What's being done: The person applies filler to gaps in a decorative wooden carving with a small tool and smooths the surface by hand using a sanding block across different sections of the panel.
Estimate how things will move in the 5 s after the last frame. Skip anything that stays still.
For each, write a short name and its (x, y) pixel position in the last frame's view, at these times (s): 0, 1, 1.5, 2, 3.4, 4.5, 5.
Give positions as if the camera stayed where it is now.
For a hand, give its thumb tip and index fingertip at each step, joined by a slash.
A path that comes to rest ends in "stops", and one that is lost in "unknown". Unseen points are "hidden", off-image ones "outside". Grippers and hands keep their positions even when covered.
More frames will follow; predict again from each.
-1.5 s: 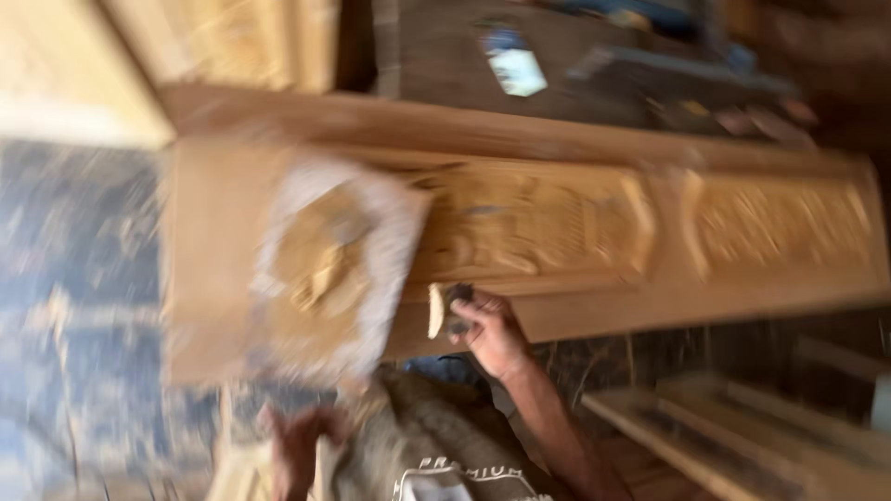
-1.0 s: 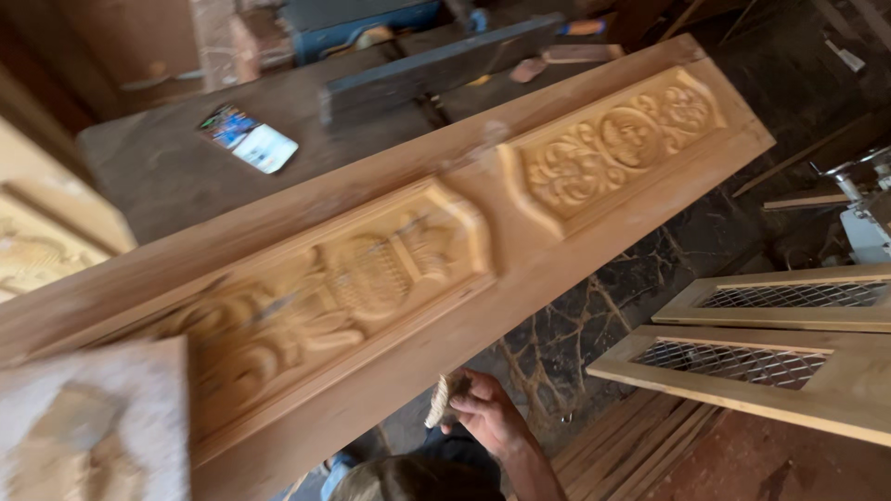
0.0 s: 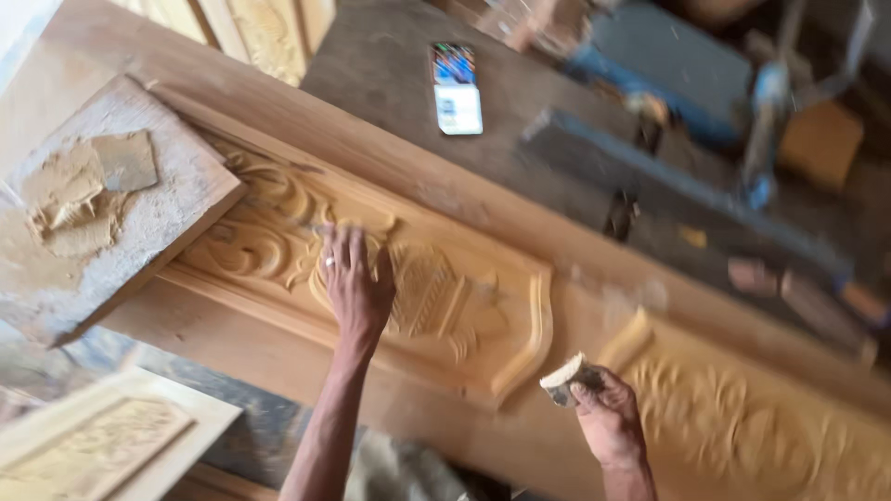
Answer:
small metal putty scraper with filler: (568, 381) (457, 197) (433, 180) (467, 199) (438, 165) (702, 494) outside
left hand: (385, 256)/(360, 238) (385, 229)/(345, 206) (389, 224)/(350, 201) (394, 223)/(353, 201) (389, 225)/(348, 202) (354, 215)/(317, 190) (437, 391)/(389, 361)
right hand: (578, 388)/(572, 373) (476, 194)/(462, 196) (453, 179)/(426, 181) (484, 200)/(457, 206) (452, 163)/(429, 156) outside/(723, 489) outside

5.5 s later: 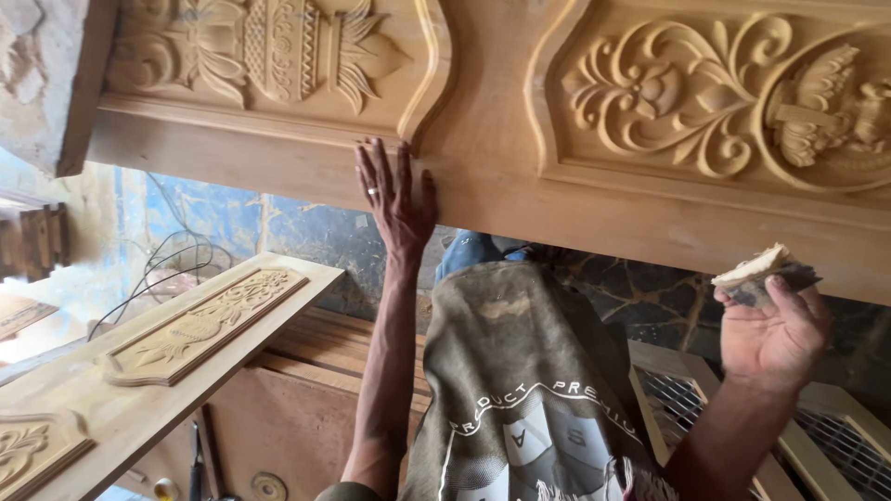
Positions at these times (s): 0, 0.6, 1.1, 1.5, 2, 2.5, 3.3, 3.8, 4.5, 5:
small metal putty scraper with filler: (764, 274) (727, 268) (800, 317) (808, 387) (801, 402) outside outside outside outside outside
left hand: (426, 173)/(403, 142) (428, 171)/(379, 142) (452, 200)/(398, 169) (575, 278)/(560, 212) (684, 308)/(744, 260) (877, 328)/outside outside outside outside outside
right hand: (776, 287)/(777, 271) (746, 274)/(748, 258) (817, 330)/(830, 319) (824, 400)/(840, 388) (812, 417)/(822, 402) outside outside outside outside outside

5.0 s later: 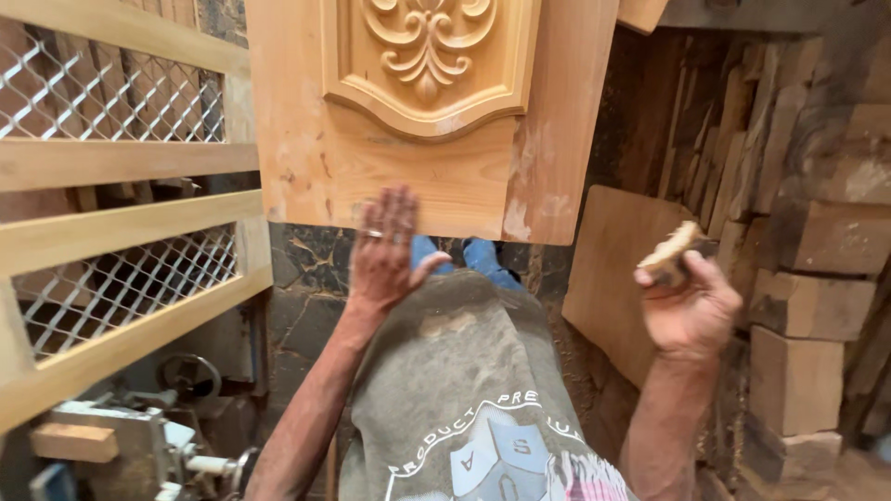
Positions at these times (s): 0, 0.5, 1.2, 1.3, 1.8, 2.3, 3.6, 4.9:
small metal putty scraper with filler: (672, 255) (609, 236) (407, 212) (380, 198) (339, 179) (323, 143) (321, 211) (286, 179)
left hand: (445, 257)/(407, 195) (316, 194)/(249, 189) (279, 157)/(295, 157) (273, 147)/(293, 152) (290, 156)/(318, 170) (301, 170)/(345, 198) (265, 150)/(336, 199) (228, 117)/(276, 128)
right hand: (697, 256)/(691, 235) (628, 232)/(614, 211) (415, 210)/(409, 198) (385, 200)/(380, 192) (362, 195)/(330, 171) (342, 160)/(320, 136) (333, 239)/(312, 207) (303, 186)/(282, 174)

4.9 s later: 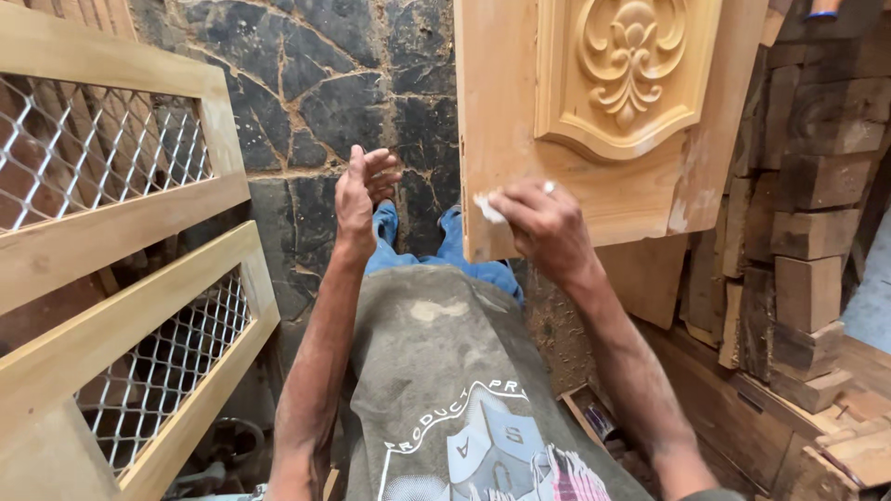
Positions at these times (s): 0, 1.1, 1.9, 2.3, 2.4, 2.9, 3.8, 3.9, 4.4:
small metal putty scraper with filler: (490, 207) (519, 221) (523, 156) (515, 148) (505, 146) (601, 204) (629, 240) (597, 240) (561, 251)
left hand: (353, 151)/(387, 154) (353, 168)/(383, 173) (329, 170)/(360, 175) (348, 163)/(377, 167) (350, 162)/(379, 168) (373, 140)/(394, 146) (466, 192)/(436, 158) (453, 190)/(441, 164) (455, 193)/(456, 168)
right hand: (506, 211)/(491, 204) (534, 230)/(519, 205) (525, 177)/(525, 159) (529, 159)/(514, 143) (528, 161)/(510, 145) (589, 217)/(586, 207) (633, 244)/(628, 223) (606, 248)/(604, 233) (574, 264)/(563, 243)

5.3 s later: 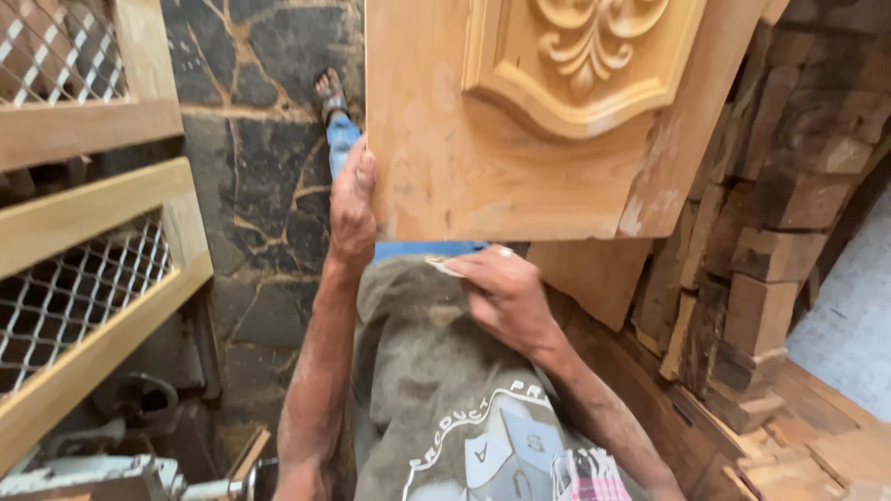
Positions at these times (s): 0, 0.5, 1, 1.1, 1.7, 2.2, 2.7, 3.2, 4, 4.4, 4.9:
small metal putty scraper with filler: (445, 266) (511, 155) (533, 176) (526, 170) (520, 174) (508, 191) (493, 190) (531, 188) (585, 222) (482, 275) (402, 287)
left hand: (367, 156)/(383, 127) (370, 157)/(386, 130) (370, 161)/(390, 137) (370, 164)/(389, 139) (366, 177)/(391, 158) (290, 89)/(325, 85) (257, 80)/(298, 82) (171, 18)/(235, 37) outside outside (233, 159)/(238, 168)
right hand: (476, 279)/(452, 257) (528, 181)/(518, 144) (553, 200)/(542, 164) (547, 194)/(537, 158) (535, 202)/(527, 164) (525, 216)/(520, 173) (511, 210)/(512, 181) (530, 190)/(542, 176) (566, 225)/(574, 203) (483, 283)/(480, 274) (412, 289)/(409, 277)

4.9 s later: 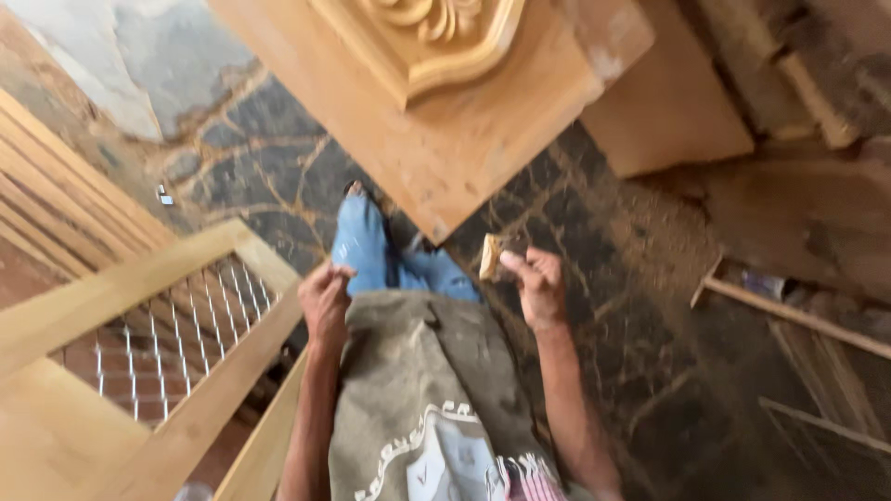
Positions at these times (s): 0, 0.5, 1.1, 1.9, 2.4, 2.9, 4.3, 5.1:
small metal putty scraper with filler: (498, 259) (461, 188) (467, 186) (447, 199) (462, 197) (435, 183) (530, 255) (449, 222)
left hand: (343, 271)/(350, 273) (327, 272)/(336, 271) (343, 283)/(350, 289) (343, 282)/(349, 284) (314, 283)/(321, 282) (315, 297)/(321, 295) (350, 265)/(359, 272) (364, 275)/(367, 290)
right hand: (506, 254)/(498, 249) (460, 206)/(459, 183) (496, 195)/(466, 185) (467, 208)/(449, 193) (487, 194)/(461, 191) (449, 192)/(441, 180) (533, 257)/(527, 247) (451, 247)/(445, 229)

